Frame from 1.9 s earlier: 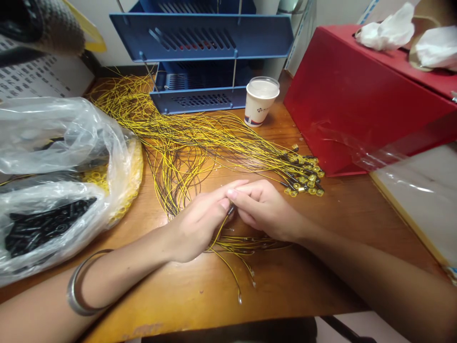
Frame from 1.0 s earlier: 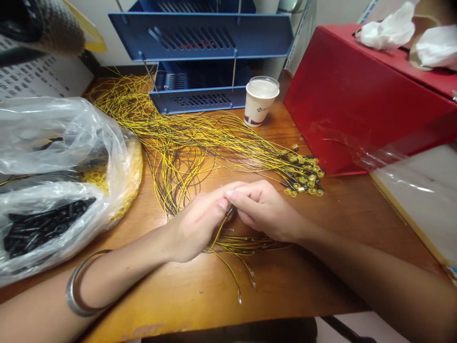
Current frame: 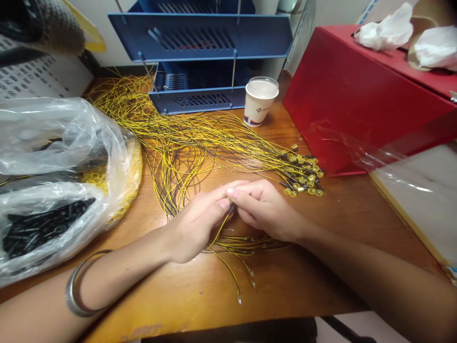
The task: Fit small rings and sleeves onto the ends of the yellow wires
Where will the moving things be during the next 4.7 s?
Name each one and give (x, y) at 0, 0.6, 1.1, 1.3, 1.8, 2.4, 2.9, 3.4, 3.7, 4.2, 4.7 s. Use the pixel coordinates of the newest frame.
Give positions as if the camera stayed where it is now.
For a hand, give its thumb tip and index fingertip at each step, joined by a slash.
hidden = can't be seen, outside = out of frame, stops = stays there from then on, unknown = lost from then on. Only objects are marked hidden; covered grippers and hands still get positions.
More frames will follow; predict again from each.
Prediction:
left hand: (236, 197)/(258, 193) (236, 199)/(258, 193) (236, 199)/(259, 194) (236, 199)/(260, 193) (237, 197)/(259, 194) (237, 199)/(260, 194) (237, 201)/(262, 191) (236, 200)/(259, 194) (236, 199)/(258, 193) (233, 198)/(255, 186) (234, 200)/(255, 184)

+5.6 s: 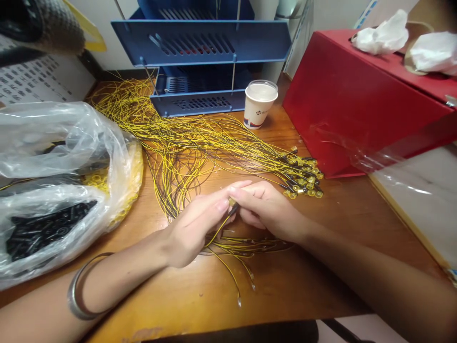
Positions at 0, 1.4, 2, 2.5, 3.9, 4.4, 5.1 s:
left hand: (233, 201)/(255, 181) (238, 201)/(257, 184) (237, 201)/(260, 186) (238, 202)/(264, 191) (239, 206)/(261, 188) (235, 206)/(257, 198) (233, 202)/(253, 187)

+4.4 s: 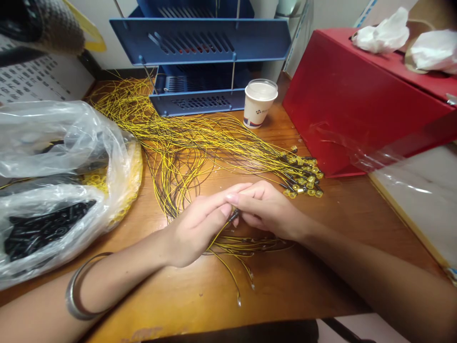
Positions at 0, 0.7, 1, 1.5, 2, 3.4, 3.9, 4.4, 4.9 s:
yellow wire with black sleeve: (226, 224) (229, 223) (231, 213) (230, 212) (227, 213) (231, 213) (232, 212) (237, 215) (231, 215)
small yellow ring: (234, 209) (233, 207) (238, 195) stops
left hand: (235, 205)/(257, 197) (233, 201)/(253, 186) (231, 193)/(233, 191) (235, 196)/(236, 197) (234, 195)/(233, 198) (231, 194)/(232, 196) (232, 193)/(233, 197) (231, 192)/(232, 197) (234, 195)/(233, 196)
right hand: (226, 196)/(263, 226) (226, 193)/(260, 227) (232, 181)/(259, 216) (231, 182)/(247, 212) (230, 181)/(248, 214) (232, 180)/(250, 212) (231, 182)/(250, 213) (233, 180)/(253, 212) (230, 184)/(253, 212)

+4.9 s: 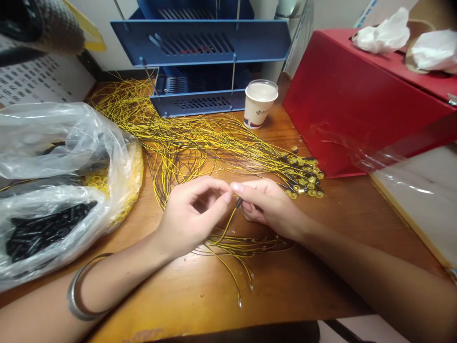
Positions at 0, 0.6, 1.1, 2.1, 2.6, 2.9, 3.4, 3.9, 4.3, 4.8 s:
left hand: (235, 195)/(234, 197) (234, 198)/(233, 203) (233, 201)/(226, 207) (233, 195)/(237, 196) (233, 197)/(231, 198) stops
right hand: (231, 185)/(254, 212) (230, 188)/(254, 214) (226, 190)/(250, 218) (230, 182)/(251, 213) (229, 184)/(251, 213) (230, 184)/(251, 212) (230, 183)/(253, 212) (233, 181)/(245, 208) stops

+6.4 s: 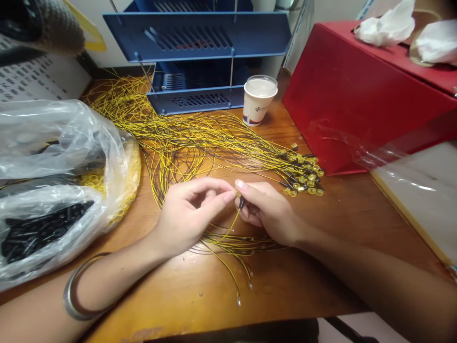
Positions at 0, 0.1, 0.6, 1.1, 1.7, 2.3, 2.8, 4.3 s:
right hand: (233, 181)/(244, 214) (233, 181)/(241, 213) (234, 181)/(245, 215) (233, 186)/(254, 216) (232, 185)/(254, 215) (233, 182)/(254, 213) (233, 182)/(255, 214) (235, 183)/(256, 210)

